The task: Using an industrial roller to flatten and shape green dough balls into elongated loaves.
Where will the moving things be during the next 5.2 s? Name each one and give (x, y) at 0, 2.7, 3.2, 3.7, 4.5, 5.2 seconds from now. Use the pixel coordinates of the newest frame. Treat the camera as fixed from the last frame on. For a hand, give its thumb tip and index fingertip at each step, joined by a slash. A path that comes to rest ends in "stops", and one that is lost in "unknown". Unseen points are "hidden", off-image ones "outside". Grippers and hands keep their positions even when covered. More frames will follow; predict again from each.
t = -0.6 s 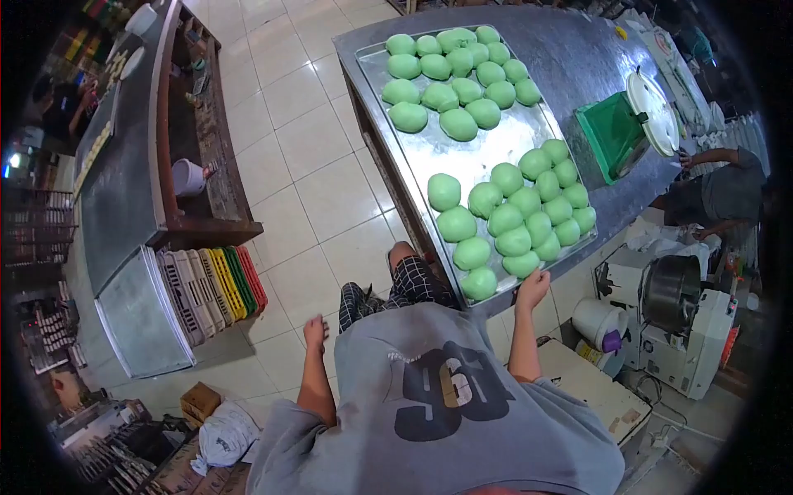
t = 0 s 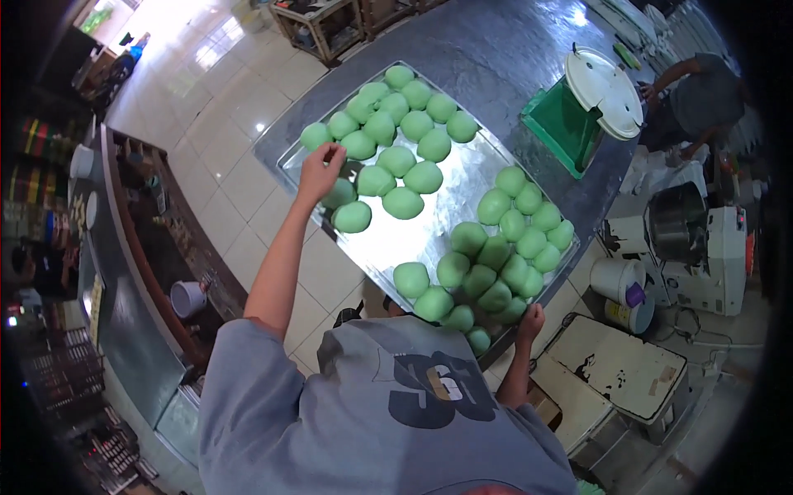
large metal baking tray: (434, 208) (452, 231) (453, 228) (452, 226) (458, 241) (510, 336)
right hand: (531, 305)/(530, 315) (543, 298)/(530, 311) (544, 300)/(529, 313) (544, 299)/(530, 311) (557, 288)/(547, 298) (490, 431)/(483, 429)

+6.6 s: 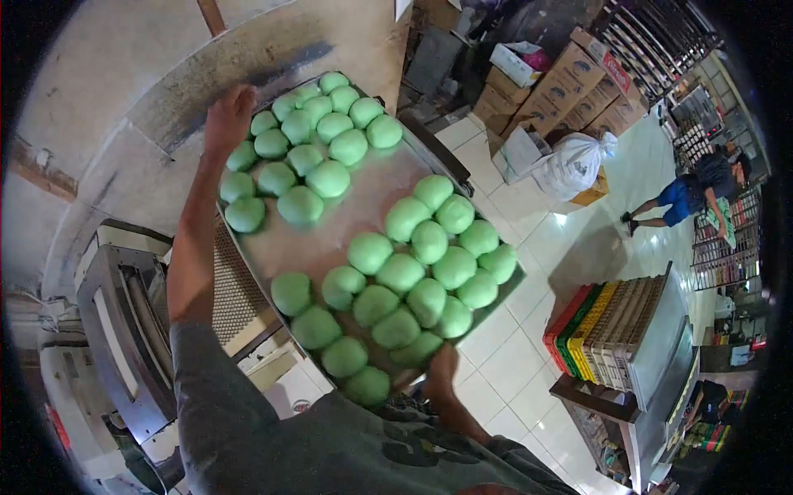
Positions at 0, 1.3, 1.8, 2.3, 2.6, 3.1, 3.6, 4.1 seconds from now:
large metal baking tray: (359, 229) (387, 160) stops
left hand: (251, 93)/(246, 95) (502, 250)/(495, 252) (500, 224)/(501, 234) (463, 194)/(462, 202) (482, 204)/(479, 213) (506, 199)/(509, 205) (473, 213)/(476, 219) (501, 214)/(505, 214)
right hand: (446, 338)/(433, 341) (544, 351)/(541, 354) (532, 258)/(531, 261) (528, 193)/(527, 192) (507, 166)/(504, 167) (465, 141)/(465, 146) (450, 167)/(449, 166) (437, 172)/(436, 170)

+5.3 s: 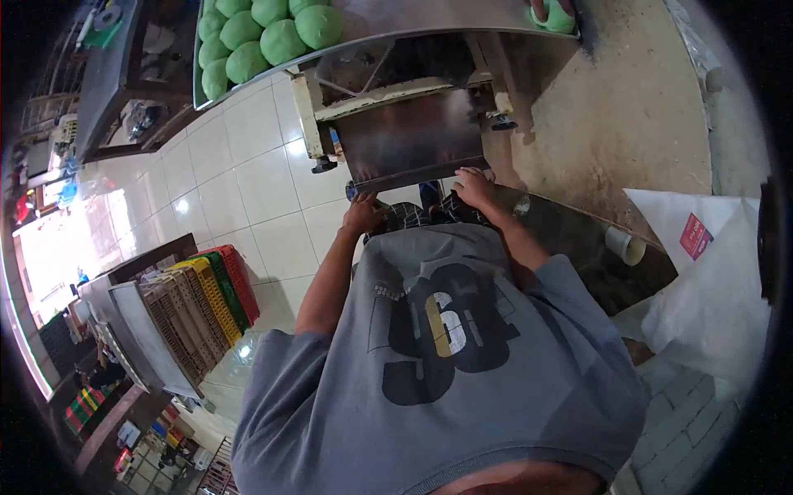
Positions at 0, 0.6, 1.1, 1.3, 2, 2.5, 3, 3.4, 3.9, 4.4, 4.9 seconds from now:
bunch of green dough loaves: hidden hidden hidden hidden (402, 129) (407, 141) (433, 198) (414, 141) (437, 176) outside outside
bunch of green dough loaves: hidden hidden hidden hidden hidden hidden hidden hidden (410, 116) (410, 116) (400, 132)
left hand: (383, 210)/(376, 192) (386, 216)/(383, 207) (387, 208)/(379, 200) (318, 224)/(331, 228) (397, 198)/(390, 187) (384, 155)/(379, 132) (423, 213)/(422, 199) (388, 144)/(386, 134) (390, 182)/(385, 168) outside (399, 158)/(390, 138)
right hand: (453, 183)/(457, 171) (491, 173)/(494, 183) (498, 197)/(500, 203) (494, 201)/(495, 204) (447, 168)/(447, 149) (438, 148)/(432, 131) (454, 203)/(442, 186) (440, 137)/(429, 121) (484, 164)/(481, 145) outside (445, 141)/(448, 115)

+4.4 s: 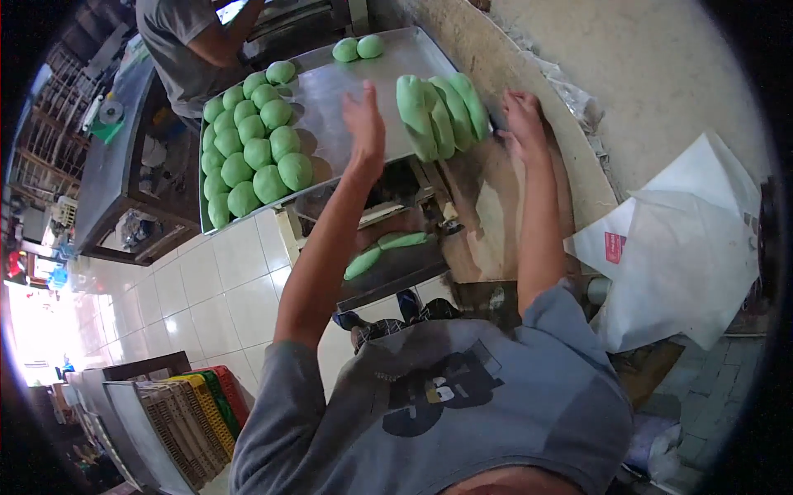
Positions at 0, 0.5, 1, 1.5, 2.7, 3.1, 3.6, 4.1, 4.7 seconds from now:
bunch of green dough loaves: (382, 250) (373, 254) (384, 254) (396, 267) (366, 136) stops
bunch of green dough loaves: hidden hidden hidden hidden (383, 247) (387, 251) (392, 259) (414, 265) (426, 74)
left hand: (364, 93)/(375, 101) (375, 276)/(366, 260) (369, 265)/(345, 250) (383, 280)/(372, 275) (381, 295)/(371, 287) (370, 268)/(355, 245) (383, 271)/(371, 255) (370, 245)/(388, 240) (379, 256)/(373, 245)
right hand: (506, 99)/(497, 103) (412, 256)/(412, 233) (408, 249)/(418, 237) (406, 265)/(407, 250) (427, 287)/(435, 285) (420, 253)/(417, 238) (406, 263)/(409, 244) (447, 231)/(433, 221) (413, 256)/(413, 248)

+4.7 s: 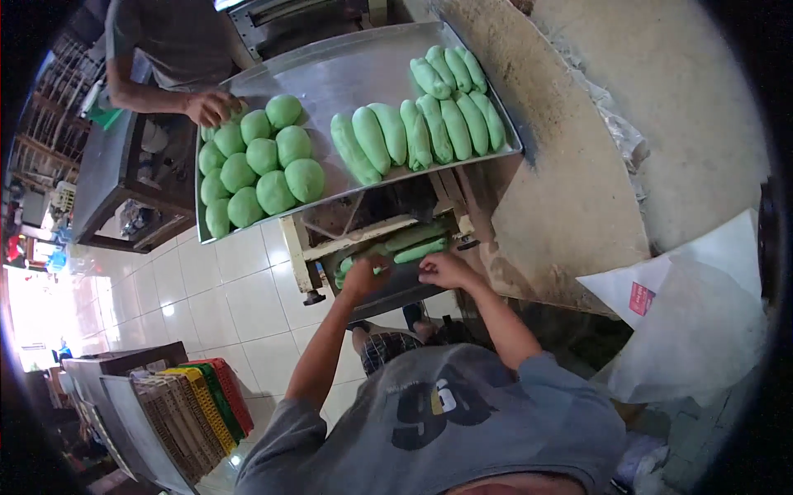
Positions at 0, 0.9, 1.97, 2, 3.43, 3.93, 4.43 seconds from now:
bunch of green dough loaves: (396, 255) (405, 283) (379, 80) stops
bunch of green dough loaves: hidden hidden (400, 253) (393, 259) (411, 214) (412, 28) (420, 36)
bunch of green dough loaves: hidden hidden hidden hidden hidden (366, 270) (388, 263)
left hand: (390, 267)/(383, 255) (352, 316)/(345, 296) (376, 257)/(371, 249) (379, 265)/(373, 254) (373, 221)/(372, 197) outside/(327, 9) (376, 282)/(364, 263)
right hand: (425, 268)/(425, 259) (450, 277)/(450, 254) (420, 249)/(419, 248) (418, 255)/(419, 248) (446, 229)/(428, 204) (496, 6)/(479, 21) (413, 268)/(414, 256)

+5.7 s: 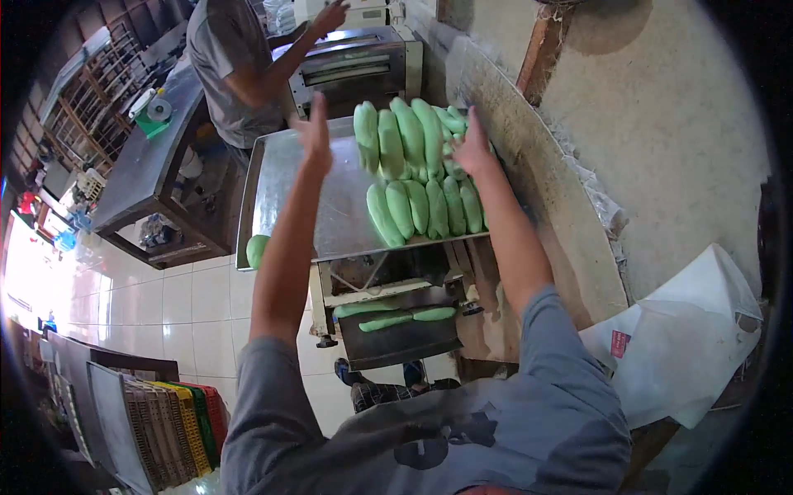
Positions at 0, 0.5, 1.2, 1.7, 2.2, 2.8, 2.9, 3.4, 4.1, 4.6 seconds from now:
bunch of green dough loaves: (404, 317) (402, 321) (410, 345) (378, 329) (353, 222) stops
bunch of green dough loaves: hidden hidden hidden hidden (387, 318) (405, 341) (400, 330) (402, 332) (371, 212) (364, 169)
bunch of green dough loaves: hidden hidden hidden hidden hidden hidden hidden hidden (372, 313) (389, 320)
left hand: (329, 103)/(322, 120) (388, 329)/(372, 311) (387, 365)/(379, 351) (349, 343)/(350, 321) (348, 297)/(349, 296) (379, 350)/(379, 337) (376, 338)/(377, 326) (358, 343)/(357, 332) (296, 187)/(333, 192) (382, 336)/(374, 318)
right hand: (477, 121)/(455, 128) (425, 333)/(425, 312) (437, 339)/(439, 325) (401, 311)/(400, 287) (423, 284)/(427, 291) (431, 336)/(426, 321) (430, 324)/(423, 312) (438, 330)/(428, 317) (410, 168)/(383, 185) (411, 326)/(409, 314)

